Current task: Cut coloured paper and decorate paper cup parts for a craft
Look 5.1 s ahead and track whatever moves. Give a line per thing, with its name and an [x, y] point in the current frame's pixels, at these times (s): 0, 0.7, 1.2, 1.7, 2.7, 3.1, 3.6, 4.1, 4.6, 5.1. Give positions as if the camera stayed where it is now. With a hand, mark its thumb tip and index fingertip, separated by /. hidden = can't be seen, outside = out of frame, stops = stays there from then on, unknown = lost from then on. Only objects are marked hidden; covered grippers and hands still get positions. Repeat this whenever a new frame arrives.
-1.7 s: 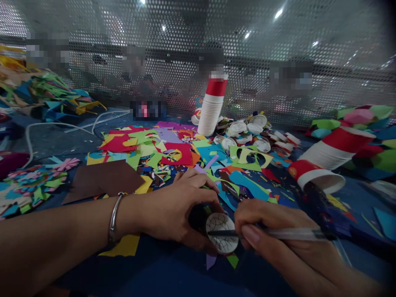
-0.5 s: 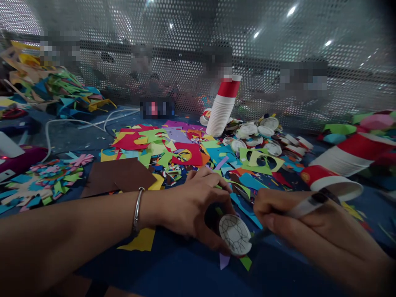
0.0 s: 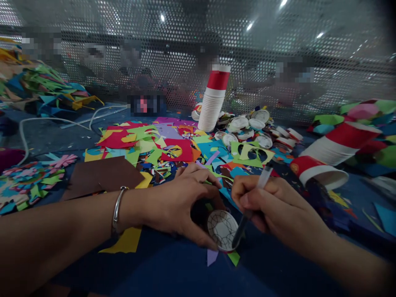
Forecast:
clear pen with black tip: [252, 206] [241, 201] [249, 199] [278, 209] [282, 219] [281, 221] [282, 222] [284, 218] [287, 220] [287, 225]
right hand: [239, 200]/[246, 212] [229, 192]/[231, 204] [237, 192]/[237, 207] [253, 197]/[250, 217] [255, 208]/[253, 227] [254, 211]/[252, 229] [254, 211]/[252, 229] [257, 210]/[257, 228] [259, 211]/[260, 229] [257, 215]/[260, 235]

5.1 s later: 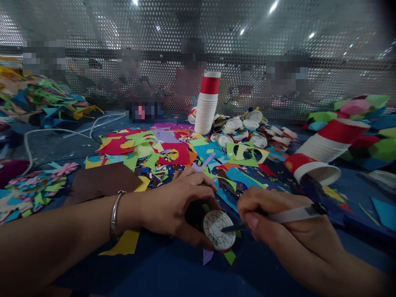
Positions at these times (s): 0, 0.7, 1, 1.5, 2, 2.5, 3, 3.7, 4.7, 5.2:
white paper cup base with drawn pattern: [220, 230] [220, 230] [220, 230] [220, 230] [219, 230] [220, 230] [219, 230] [220, 216] [216, 187] [216, 189]
clear pen with black tip: [273, 219] [275, 221] [274, 221] [268, 220] [266, 219] [267, 215] [269, 220] [312, 196] [260, 181] [258, 179]
left hand: [208, 253]/[220, 217] [207, 253]/[220, 217] [208, 253]/[221, 217] [208, 251]/[220, 217] [206, 250]/[220, 216] [207, 252]/[220, 217] [210, 253]/[222, 216] [215, 241]/[218, 201] [214, 209]/[215, 163] [211, 185]/[207, 167]
right hand: [247, 212]/[249, 230] [248, 210]/[248, 231] [249, 214]/[249, 231] [244, 213]/[244, 231] [241, 211]/[241, 229] [243, 208]/[243, 226] [244, 212]/[244, 230] [279, 180]/[265, 181] [233, 177]/[234, 172] [233, 177]/[234, 174]

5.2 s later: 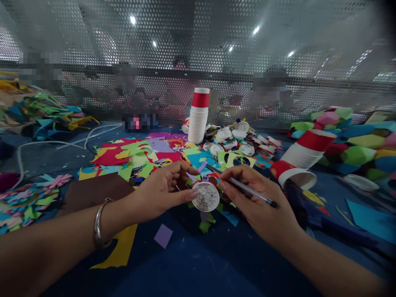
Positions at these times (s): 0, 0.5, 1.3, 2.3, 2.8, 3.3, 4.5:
white paper cup base with drawn pattern: [205, 196] [206, 178] hidden hidden hidden hidden hidden
clear pen with black tip: [243, 186] [247, 199] [254, 202] [235, 195] [234, 202] [252, 186] [235, 199]
larger lilac paper piece: [185, 188] [185, 188] [185, 188] [185, 188] [185, 188] [185, 188] [175, 179]
left hand: [200, 193]/[198, 176] [202, 175]/[199, 166] [231, 134]/[228, 120] [195, 170]/[198, 166] outside [175, 156]/[174, 159] [171, 165]/[174, 163]
right hand: [220, 184]/[222, 182] [228, 195]/[224, 189] [237, 199]/[232, 193] [222, 195]/[218, 193] [218, 196]/[211, 195] [228, 180]/[226, 179] [227, 197]/[218, 198]

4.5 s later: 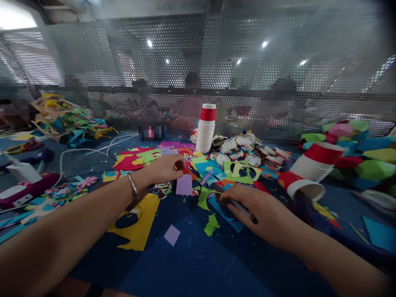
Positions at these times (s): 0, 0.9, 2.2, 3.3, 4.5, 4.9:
clear pen with black tip: [238, 206] [237, 210] [232, 215] [208, 213] stops
red and white paper cup: [208, 114] [209, 114] hidden [185, 166] [193, 158] [209, 174]
dark-handled scissors: [228, 204] [228, 204] [228, 204] [228, 204] [239, 202] [237, 196]
left hand: [180, 172]/[183, 171] [205, 107]/[208, 105] unknown
right hand: [231, 204]/[222, 204] [232, 209]/[222, 209] [232, 212]/[214, 204] [239, 209]/[238, 212] [238, 189]/[244, 197] [240, 178]/[245, 192]

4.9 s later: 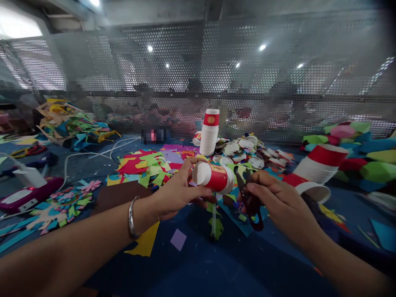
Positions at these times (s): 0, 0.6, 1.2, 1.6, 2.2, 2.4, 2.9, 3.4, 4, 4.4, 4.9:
red and white paper cup: [214, 177] [219, 181] [218, 176] [220, 174] [220, 168] [218, 165] [217, 166] [215, 167] stops
dark-handled scissors: [249, 200] [236, 206] [233, 208] [235, 204] [238, 200] [240, 205] [238, 202] [236, 202] stops
left hand: [217, 192]/[207, 163] [224, 190]/[215, 172] [225, 187]/[214, 169] [223, 183]/[215, 163] [217, 179]/[211, 157] [217, 180]/[205, 159] [216, 184]/[198, 165] [214, 185]/[198, 169] [213, 180]/[196, 166] [214, 181]/[197, 166] [215, 183]/[199, 170]
right hand: [246, 182]/[252, 196] [233, 193]/[234, 200] [228, 193]/[222, 195] [233, 183]/[227, 201] [236, 185]/[228, 201] [235, 188]/[226, 202] [234, 188]/[228, 205] [232, 189]/[228, 205] [231, 188]/[228, 203] stops

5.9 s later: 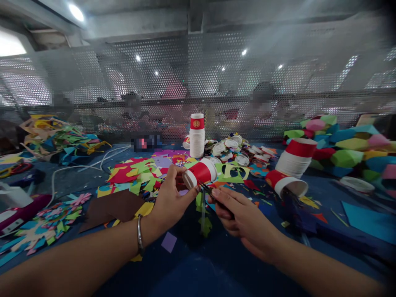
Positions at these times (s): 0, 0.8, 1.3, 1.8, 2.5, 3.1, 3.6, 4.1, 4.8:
red and white paper cup: [200, 173] [206, 175] [209, 171] [211, 174] [211, 174] [211, 174] [211, 174] [211, 174] [208, 173]
dark-handled scissors: [217, 200] [215, 197] [219, 199] [213, 195] [212, 194] [212, 193] [212, 195] [212, 193] [211, 190]
left hand: [199, 186]/[189, 175] [206, 192]/[192, 175] [204, 185]/[195, 172] [206, 186]/[197, 176] [206, 187]/[199, 178] [206, 187]/[199, 178] [207, 194]/[199, 179] [204, 180]/[204, 178] [205, 188]/[198, 174]
right hand: [211, 189]/[212, 202] [212, 184]/[212, 199] [212, 184]/[218, 199] [211, 186]/[219, 202] [211, 186]/[218, 201] [212, 185]/[217, 199] [212, 186]/[218, 201] [211, 186]/[218, 201] [212, 188]/[220, 204]

